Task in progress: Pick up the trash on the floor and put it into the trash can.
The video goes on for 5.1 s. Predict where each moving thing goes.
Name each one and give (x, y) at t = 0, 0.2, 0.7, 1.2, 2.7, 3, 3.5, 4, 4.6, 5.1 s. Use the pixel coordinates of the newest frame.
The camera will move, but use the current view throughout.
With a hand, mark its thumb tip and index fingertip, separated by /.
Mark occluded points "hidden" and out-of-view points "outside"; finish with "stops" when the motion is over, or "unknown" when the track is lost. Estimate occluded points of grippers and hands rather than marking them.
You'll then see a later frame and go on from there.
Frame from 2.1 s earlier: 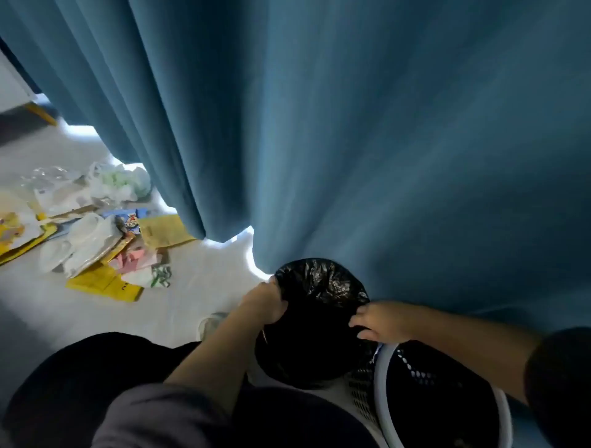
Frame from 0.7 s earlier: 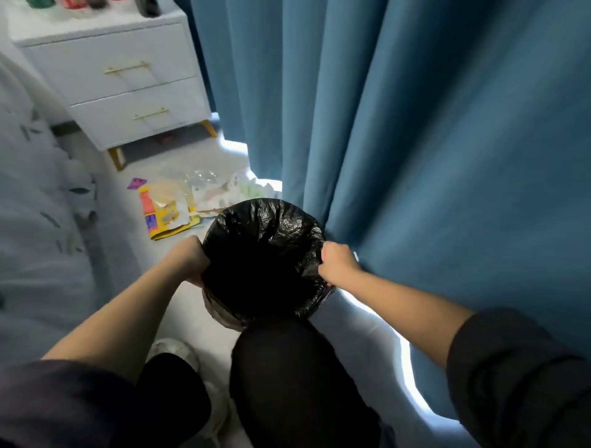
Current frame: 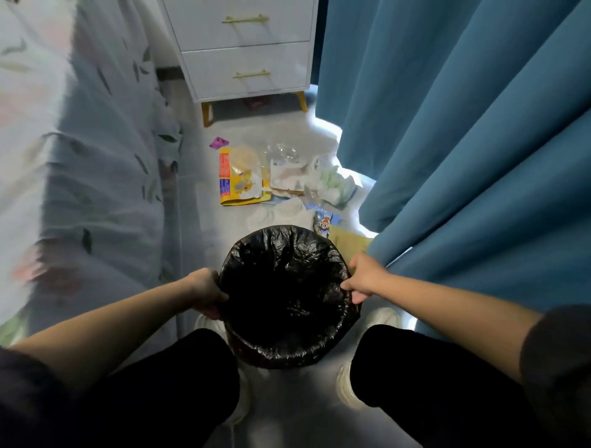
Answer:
trash can with black liner: (287, 295) (289, 307) (300, 364) (277, 310) (205, 217) stops
bright yellow mailer bag: (287, 278) (287, 278) (287, 278) (287, 278) (287, 278) (287, 278) (292, 286) (285, 235) (195, 237) (183, 245)
crumpled white wrapper with green stripes: (321, 295) (321, 295) (321, 295) (321, 295) (321, 295) (317, 298) (319, 307) (318, 239) (208, 220) (223, 228)
left hand: (224, 301)/(221, 297) (225, 312)/(226, 307) (233, 361)/(226, 364) (207, 298)/(214, 303) (259, 309)/(240, 313) (282, 293)/(263, 287) (276, 286)/(270, 286) (264, 223)/(270, 219) (173, 213)/(164, 198) (289, 215)/(292, 205)
right hand: (339, 287)/(350, 276) (345, 304)/(356, 303) (360, 349)/(370, 353) (340, 309)/(351, 309) (313, 286)/(319, 278) (312, 298)/(333, 269) (317, 298)/(335, 285) (312, 221)/(312, 221) (216, 206)/(225, 197) (330, 235)/(334, 225)

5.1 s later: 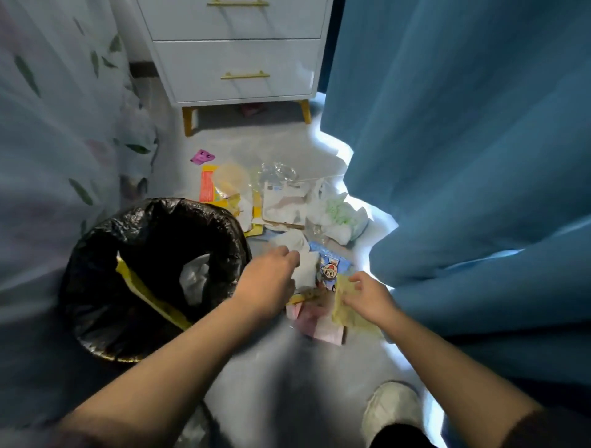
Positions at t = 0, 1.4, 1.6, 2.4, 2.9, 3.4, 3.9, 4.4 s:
plain white plastic pouch: (303, 268) (331, 237) (330, 211) (118, 199) (142, 260) (174, 250) (173, 277) (161, 271)
pale yellow pouch with blue wrapper: (353, 303) (345, 283) (348, 267) (177, 244) (173, 286) (183, 286) (184, 299) (190, 297)
left hand: (289, 278)/(294, 262) (327, 236)/(321, 234) (313, 215)/(312, 218) (81, 206)/(94, 198) (122, 261)/(128, 262) (156, 257)/(153, 248) (150, 262)/(144, 260) (268, 248)/(273, 229)
right hand: (344, 298)/(348, 280) (355, 273)/(361, 270) (365, 262)/(367, 255) (181, 239)/(163, 235) (189, 275)/(159, 282) (185, 269)/(194, 246) (179, 265)/(180, 254) (311, 266)/(305, 262)

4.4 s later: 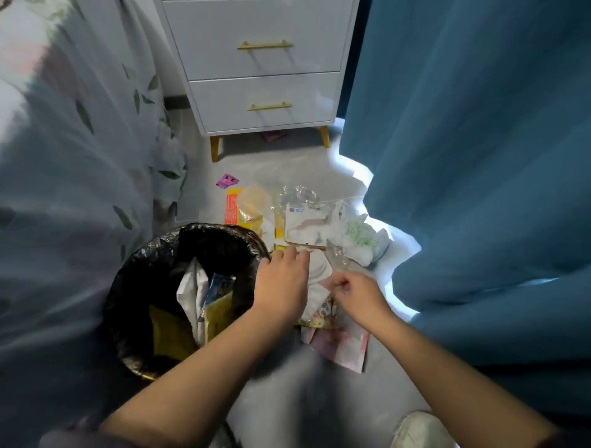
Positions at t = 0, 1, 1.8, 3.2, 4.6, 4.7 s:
panda print snack wrapper: (319, 309) (319, 306) (331, 311) (199, 292) hidden hidden
translucent pink plastic bag: (342, 337) (351, 324) (375, 309) (203, 280) (214, 300) (215, 300)
left hand: (295, 273)/(300, 255) (317, 305)/(309, 317) (322, 318)/(320, 314) (192, 303)/(185, 293) (198, 296)/(201, 269) (200, 286)/(203, 266)
right hand: (336, 290)/(330, 286) (353, 325)/(365, 329) (390, 302)/(389, 301) (220, 292)/(217, 276) (239, 305)/(222, 276) (247, 295)/(232, 267)

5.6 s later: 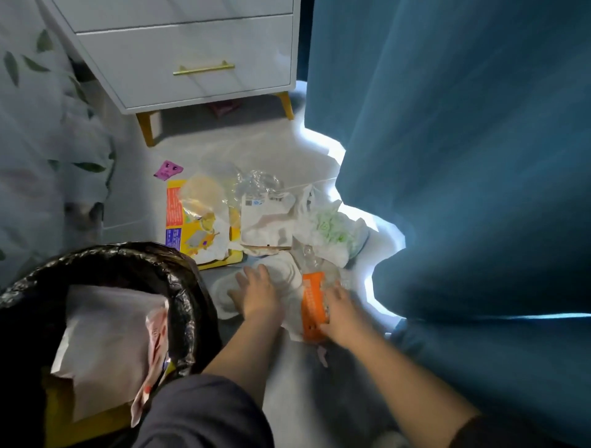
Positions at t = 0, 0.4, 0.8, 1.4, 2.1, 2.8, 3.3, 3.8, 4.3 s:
white two-compartment plastic tray: (259, 283) (269, 289) (281, 306) (291, 309) (285, 311) (284, 276) (212, 280) (38, 381) (55, 383)
orange and clear snack bag: (317, 305) (317, 303) (318, 311) (329, 310) (325, 301) (337, 283) (309, 267) (155, 344) (92, 366)
left hand: (267, 294)/(259, 263) (268, 312)/(251, 279) (293, 310)/(263, 299) (316, 302)/(286, 309) (305, 295)/(274, 286) (278, 274)/(275, 262) (194, 260)/(204, 249) (14, 352)/(19, 337) (41, 342)/(35, 336)
right hand: (318, 323)/(325, 276) (295, 320)/(319, 279) (326, 307)/(353, 295) (335, 307)/(339, 299) (333, 299)/(338, 292) (355, 286)/(357, 276) (334, 272)/(334, 259) (177, 335)/(180, 315) (124, 367)/(144, 292)

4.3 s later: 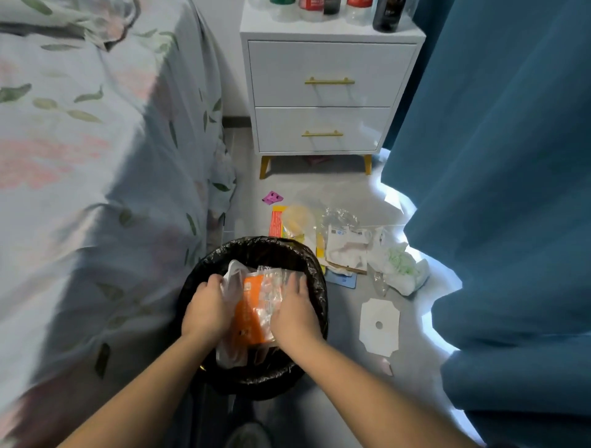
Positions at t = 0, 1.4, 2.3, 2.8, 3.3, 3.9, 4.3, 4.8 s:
white two-compartment plastic tray: (233, 314) (253, 295) stops
orange and clear snack bag: (258, 308) (275, 306) stops
white card with a hole: (379, 326) (379, 326) (379, 326) (389, 317) (385, 318) (403, 305) (409, 293) (403, 261)
small pink scrap: (387, 367) (387, 367) (401, 323) (388, 317) (389, 314) (412, 300) (424, 287) (430, 256)
white pouch with barcode: (348, 248) (348, 248) (348, 248) (350, 243) (347, 244) (364, 246) (375, 238) (357, 212)
left hand: (233, 285)/(224, 283) (365, 331)/(356, 318) (371, 319)/(355, 303) (361, 268)/(359, 243) (350, 265)/(352, 256) (353, 242)/(360, 238) (353, 237)/(361, 237) (332, 211)/(342, 202)
right hand: (280, 311)/(293, 269) (408, 359)/(407, 344) (401, 328)/(411, 331) (383, 312)/(397, 323) (384, 312)/(397, 310) (408, 295)/(419, 305) (422, 283)/(427, 289) (430, 251)/(430, 261)

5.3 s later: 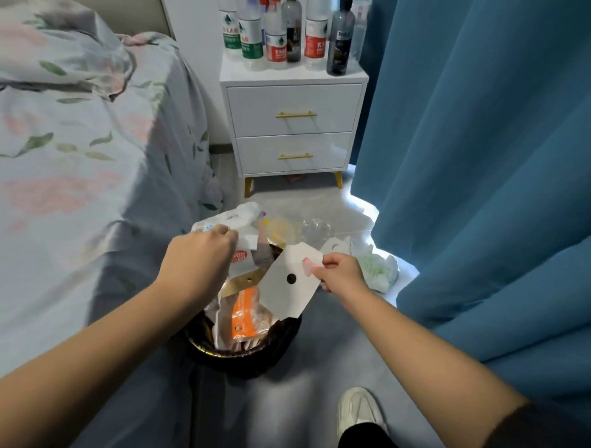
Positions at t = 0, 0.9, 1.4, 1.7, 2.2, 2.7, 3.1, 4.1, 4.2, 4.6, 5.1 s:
white card with a hole: (291, 279) (262, 309) (254, 320) (254, 310) (254, 310) (254, 310) (254, 310) (254, 310) (254, 310) (254, 310) hidden
white pouch with barcode: (235, 245) (232, 297) (235, 309) (245, 306) (228, 300) stops
white plastic insert with round holes: (337, 248) (337, 248) (337, 248) (337, 248) (337, 248) (337, 248) (333, 248) (332, 255) (333, 255) (336, 246) (321, 231)
white plastic bag with green print: (374, 269) (374, 269) (374, 269) (374, 269) (374, 269) (374, 269) (366, 260) (365, 268) (368, 265) (371, 252) (356, 234)
left hand: (219, 255)/(223, 246) (249, 314)/(253, 300) (230, 321)/(231, 292) (246, 303)/(238, 281) (302, 275)/(297, 266) (337, 274)/(328, 263) (330, 262)/(323, 247) (332, 270)/(335, 267) (329, 268)/(333, 265) (330, 260)/(336, 258) (314, 249)/(322, 246)
right hand: (302, 262)/(315, 268) (274, 288)/(269, 287) (267, 312)/(256, 302) (272, 292)/(260, 280) (363, 283)/(355, 273) (371, 288)/(382, 272) (365, 272)/(381, 259) (366, 290)/(373, 278) (370, 287)/(376, 275) (376, 271)/(381, 262) (360, 258)/(368, 248)

